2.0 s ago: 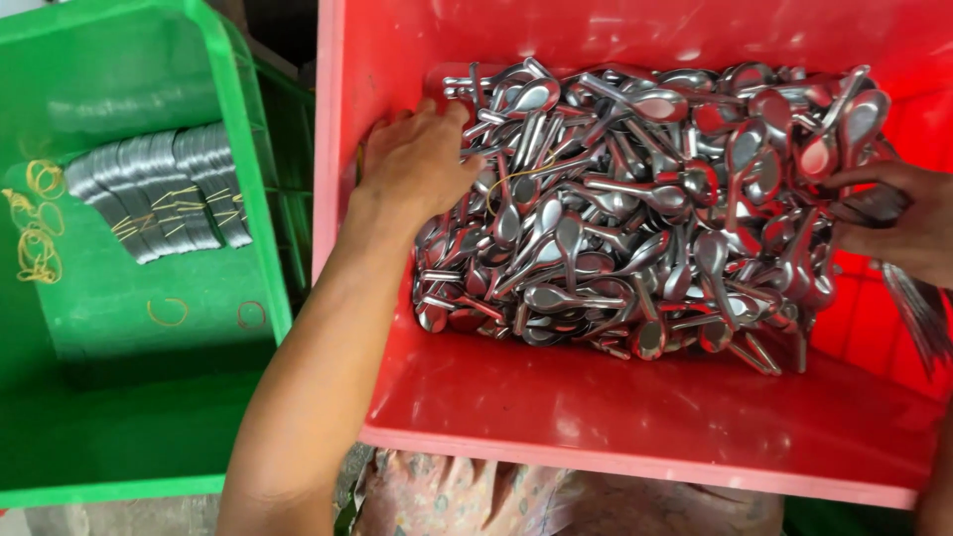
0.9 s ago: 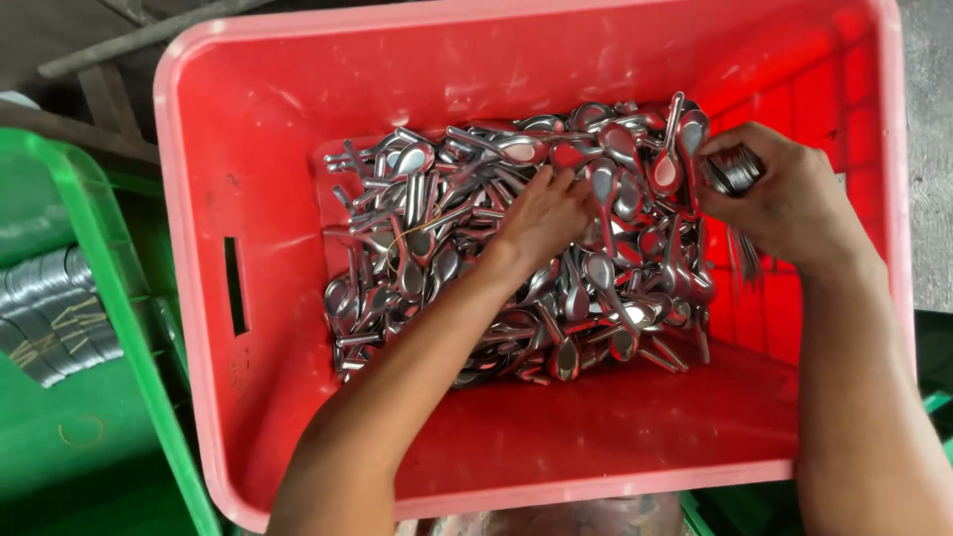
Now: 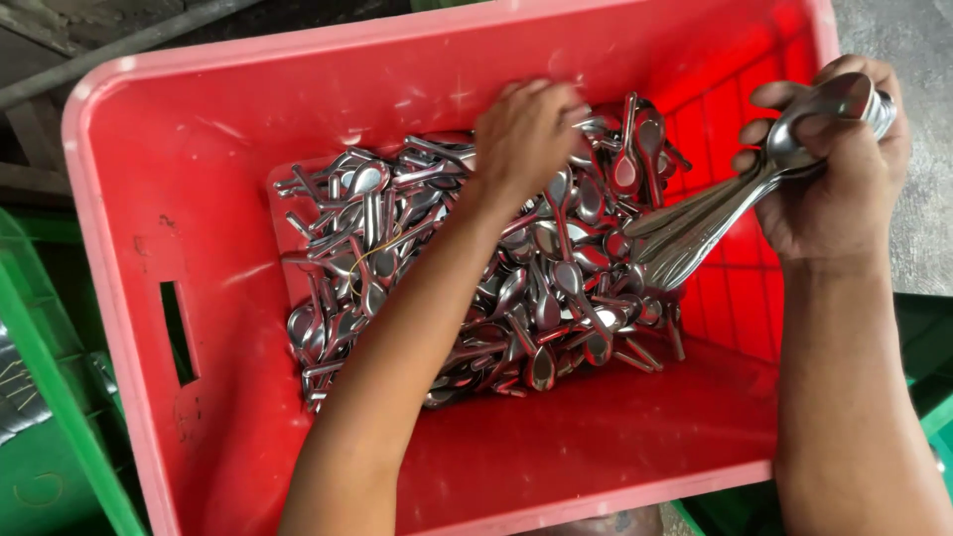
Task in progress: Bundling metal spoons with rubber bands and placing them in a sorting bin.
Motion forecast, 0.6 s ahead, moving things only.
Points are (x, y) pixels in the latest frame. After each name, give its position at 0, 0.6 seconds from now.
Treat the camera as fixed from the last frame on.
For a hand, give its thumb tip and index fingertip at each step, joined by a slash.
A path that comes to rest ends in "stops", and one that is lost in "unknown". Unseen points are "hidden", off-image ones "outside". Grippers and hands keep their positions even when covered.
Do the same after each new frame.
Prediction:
left hand: (566, 107)/(563, 117) (487, 170)/(482, 172)
right hand: (816, 127)/(840, 70) (790, 97)/(835, 72)

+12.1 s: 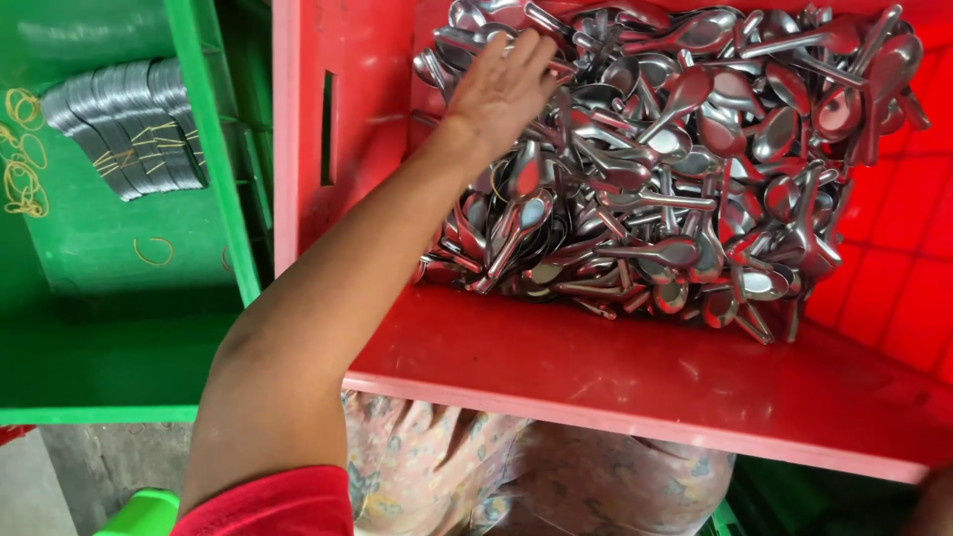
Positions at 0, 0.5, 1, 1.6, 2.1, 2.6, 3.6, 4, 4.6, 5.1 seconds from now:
stack of long metal spoons: hidden hidden outside outside outside outside (701, 250) (560, 266) (512, 317) (543, 252)
left hand: (517, 94)/(532, 83) (673, 130)/(694, 80) (683, 220)/(701, 158) (839, 131)/(887, 45) (674, 223)/(702, 146) (672, 239)/(674, 200) (630, 357)/(555, 240) (549, 317)/(549, 217) (598, 432)/(565, 272) (582, 311)/(558, 249)

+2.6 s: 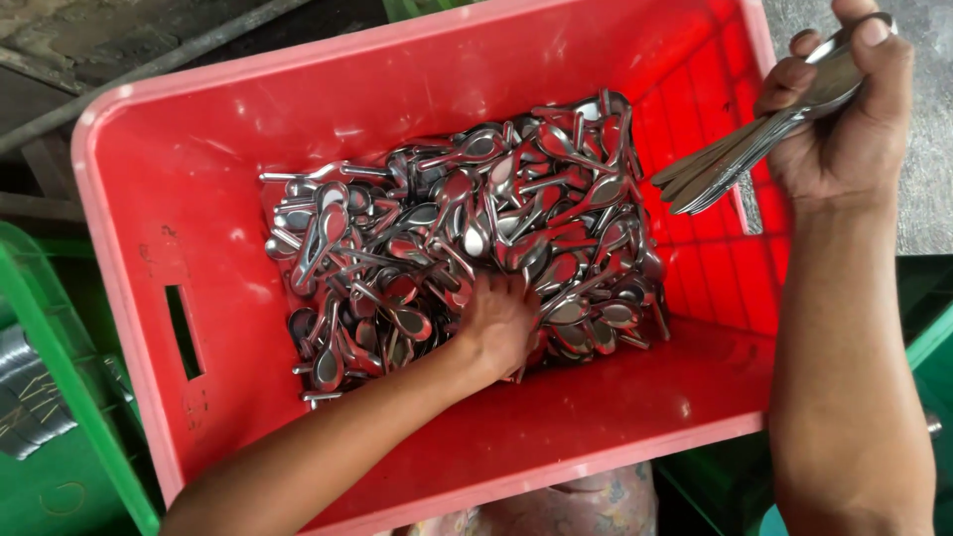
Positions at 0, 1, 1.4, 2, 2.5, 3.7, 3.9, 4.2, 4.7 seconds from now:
stack of long metal spoons: (785, 119) (453, 363) (340, 412) (306, 465) (338, 401) (270, 483) outside outside outside
left hand: (525, 327)/(516, 296) (439, 459)/(369, 380) (312, 461)/(310, 385) outside/(280, 436) (349, 445)/(335, 401) (237, 520)/(237, 444) outside/(179, 525) outside outside
right hand: (875, 35)/(856, 11) (541, 277)/(518, 279) (452, 336)/(419, 328) (421, 353)/(382, 351) (454, 324)/(422, 321) (389, 364)/(360, 373) (345, 406)/(325, 401) (297, 505)/(301, 458) outside

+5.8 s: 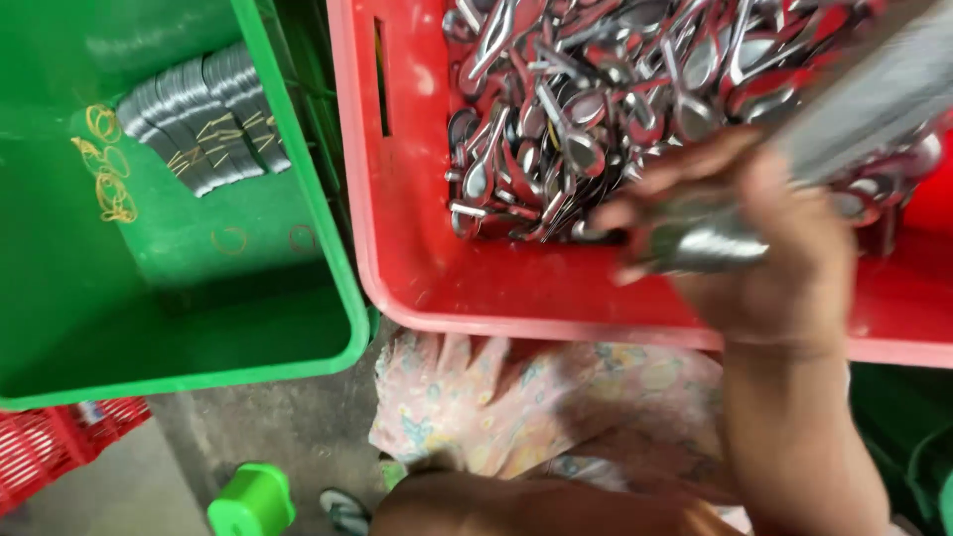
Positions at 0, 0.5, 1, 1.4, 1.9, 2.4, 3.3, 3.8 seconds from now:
stack of long metal spoons: (812, 156) outside outside outside outside outside outside outside
right hand: (768, 160)/(702, 167) outside outside outside outside outside outside outside

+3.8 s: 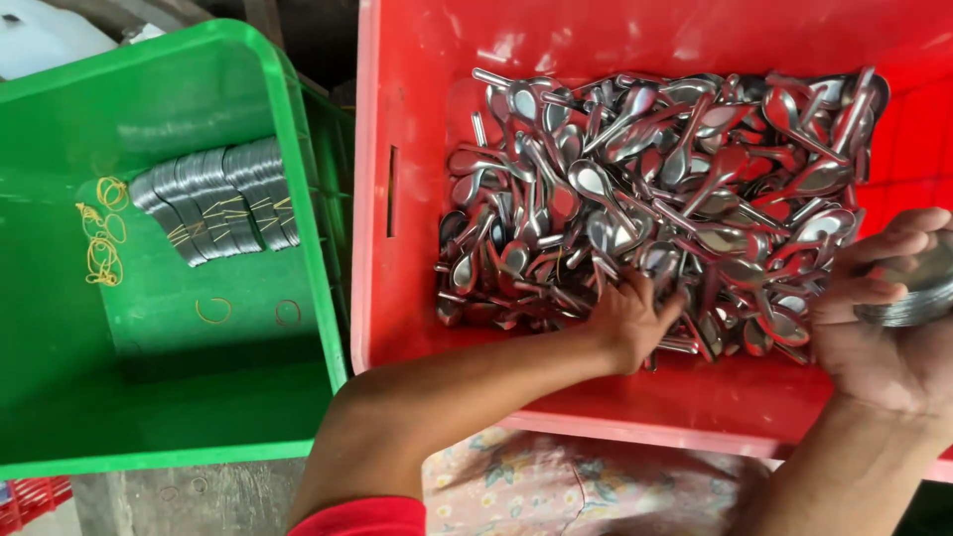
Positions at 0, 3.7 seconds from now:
stack of long metal spoons: (916, 286) (936, 255)
left hand: (654, 317)/(682, 282) (557, 210)/(583, 188)
right hand: (939, 248)/(946, 218) outside

